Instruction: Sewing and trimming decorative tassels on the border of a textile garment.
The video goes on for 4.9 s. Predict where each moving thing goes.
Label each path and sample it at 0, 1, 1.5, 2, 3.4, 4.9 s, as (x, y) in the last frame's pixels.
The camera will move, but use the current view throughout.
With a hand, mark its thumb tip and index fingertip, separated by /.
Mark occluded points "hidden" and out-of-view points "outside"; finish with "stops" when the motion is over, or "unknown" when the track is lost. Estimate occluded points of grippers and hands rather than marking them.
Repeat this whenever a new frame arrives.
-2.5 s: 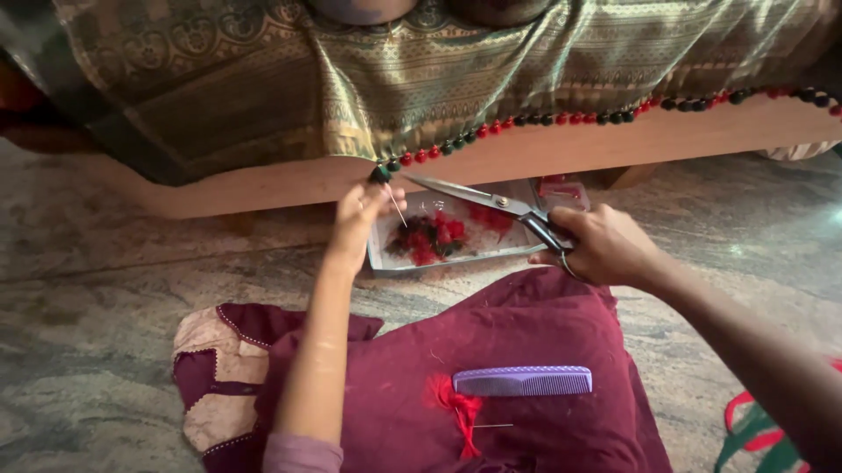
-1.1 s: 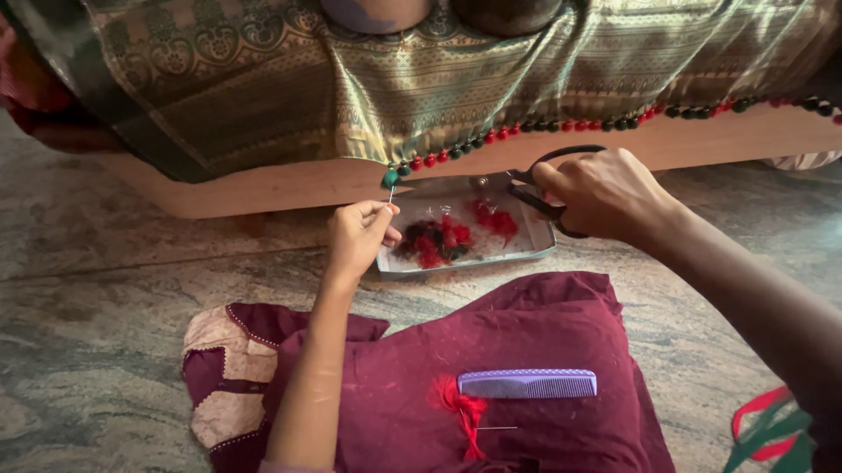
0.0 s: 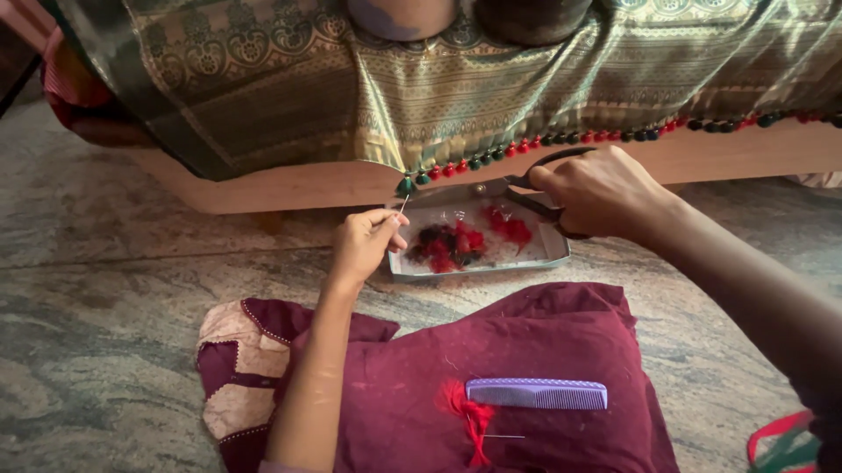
large black-handled scissors: (497, 185) (527, 454) (541, 459) stops
purple plastic comb: (537, 393) (537, 393) (537, 393) (537, 393) (502, 189) (578, 385)
left hand: (396, 216)/(405, 222) (417, 286)/(419, 294) (523, 354)/(524, 355) (483, 290)/(490, 286) (409, 177)/(420, 182) (414, 181)/(420, 186)
right hand: (549, 204)/(547, 185) outside/(559, 456) (547, 362)/(537, 331) (577, 314)/(571, 309) (487, 209)/(466, 201) (584, 406)/(579, 398)

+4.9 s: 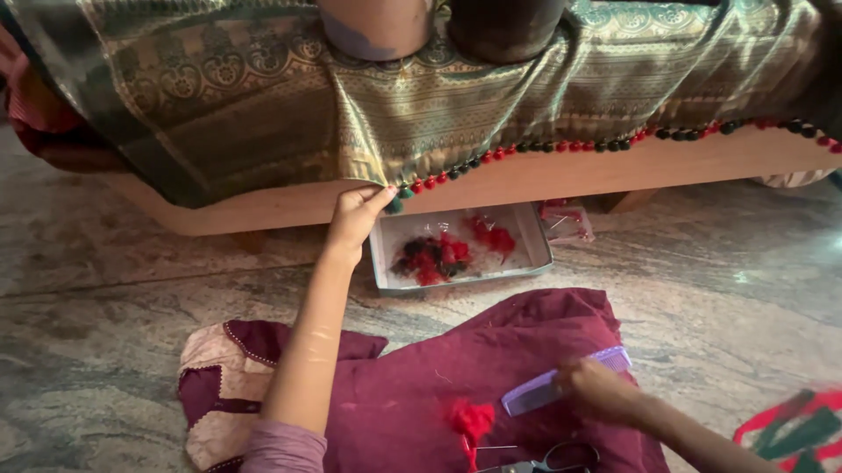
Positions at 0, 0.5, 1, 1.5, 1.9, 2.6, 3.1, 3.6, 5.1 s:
large black-handled scissors: (537, 464) (525, 464) (544, 288) (491, 199) (476, 199) (482, 203) (486, 231) (528, 429) (502, 192)
purple plastic comb: (563, 382) (574, 365) stops
left hand: (394, 189)/(401, 193) (391, 185)/(401, 194) (386, 196)/(400, 200) (386, 201)/(399, 203) (385, 203)/(398, 206) (388, 205)/(400, 207) (384, 208)/(397, 211) (371, 192)/(374, 202) (395, 180)/(393, 169)
right hand: (572, 401)/(567, 394) outside/(564, 458) (550, 320)/(539, 292) (517, 243)/(539, 212) (510, 241)/(526, 211) (518, 249)/(528, 220) (517, 276)/(525, 255) (560, 472)/(573, 446) (534, 222)/(530, 215)

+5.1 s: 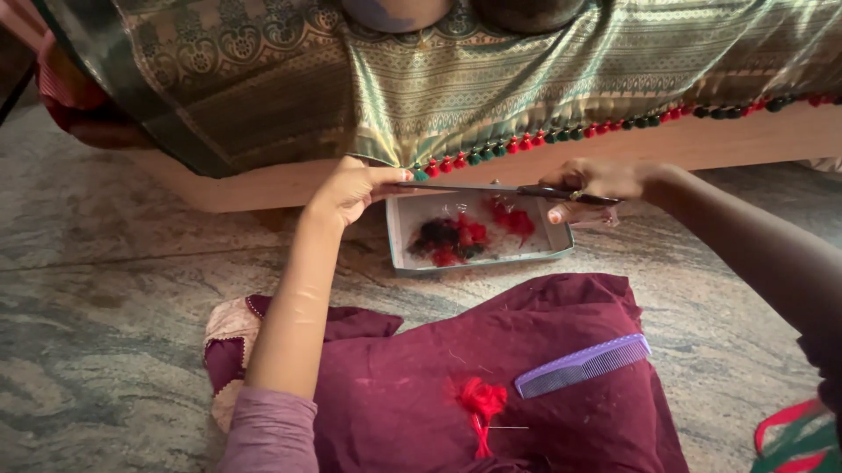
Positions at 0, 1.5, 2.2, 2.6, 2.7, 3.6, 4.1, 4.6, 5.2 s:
large black-handled scissors: (510, 189) (513, 193) (532, 225) (534, 406) (528, 430) (541, 439) stops
green and gold tasseled sari: (428, 92) (430, 92) (433, 93) (428, 96) (426, 94) (430, 89) (433, 77) (438, 71) (432, 79)
left hand: (404, 174)/(403, 162) (406, 175)/(407, 169) (408, 170)/(410, 167) (406, 169)/(410, 168) (407, 171)/(413, 176) (410, 185)/(410, 175) (448, 162)/(462, 150) (433, 176)/(425, 170) (418, 167)/(425, 171)
right hand: (544, 221)/(541, 213) (558, 224)/(552, 215) (562, 254)/(572, 249) (575, 445)/(578, 412) (580, 472)/(586, 435) (412, 166)/(401, 178) (417, 170)/(411, 176) (438, 172)/(434, 163) (442, 172)/(436, 177)

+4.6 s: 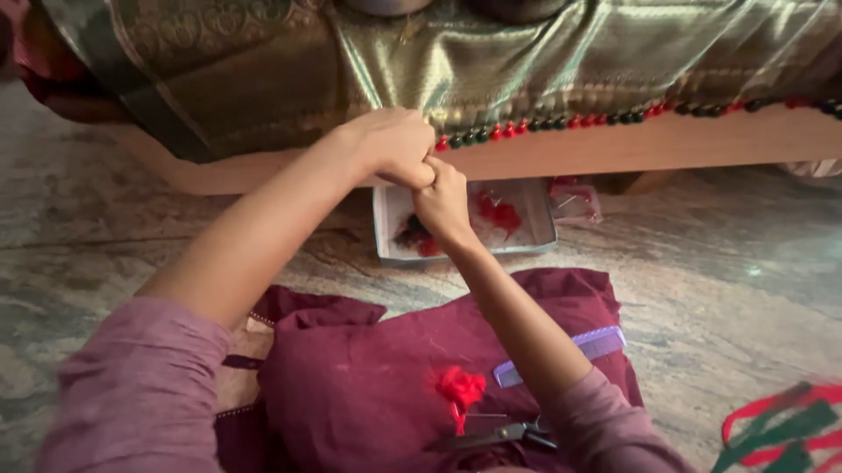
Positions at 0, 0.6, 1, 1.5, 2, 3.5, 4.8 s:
large black-handled scissors: (510, 434) (510, 434) (510, 434) (510, 434) (510, 434) (502, 192) (499, 189)
left hand: (412, 173)/(403, 166) (397, 163)/(404, 167) (392, 157)/(394, 157) (399, 162)/(403, 162) (416, 158)/(420, 161) (398, 123)/(410, 120) (393, 123)/(405, 121)
right hand: (417, 170)/(414, 160) (420, 169)/(415, 174) (424, 174)/(418, 175) (431, 181)/(423, 179) (538, 427)/(542, 415) (509, 263)/(540, 253) (505, 257)/(538, 251)

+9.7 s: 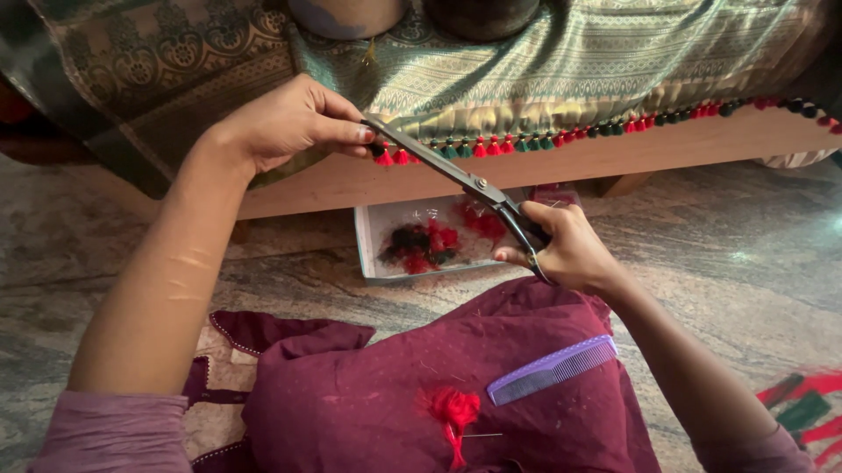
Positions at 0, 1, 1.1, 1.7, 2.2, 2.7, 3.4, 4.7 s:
large black-handled scissors: (484, 188) (482, 187) (480, 187) (481, 188) (478, 188) (483, 191) (489, 190) (513, 204)
left hand: (364, 135)/(375, 134) (363, 138)/(374, 136) (363, 138)/(374, 136) (362, 139)/(373, 138) (361, 141)/(371, 142) (363, 142)/(374, 140) (367, 143)/(377, 143) (385, 214)/(384, 196)
right hand: (496, 258)/(535, 247) (495, 254)/(528, 244) (493, 251)/(529, 243) (495, 256)/(532, 243) (493, 251)/(530, 242) (499, 257)/(532, 246) (504, 257)/(540, 246) (535, 271)/(576, 255)

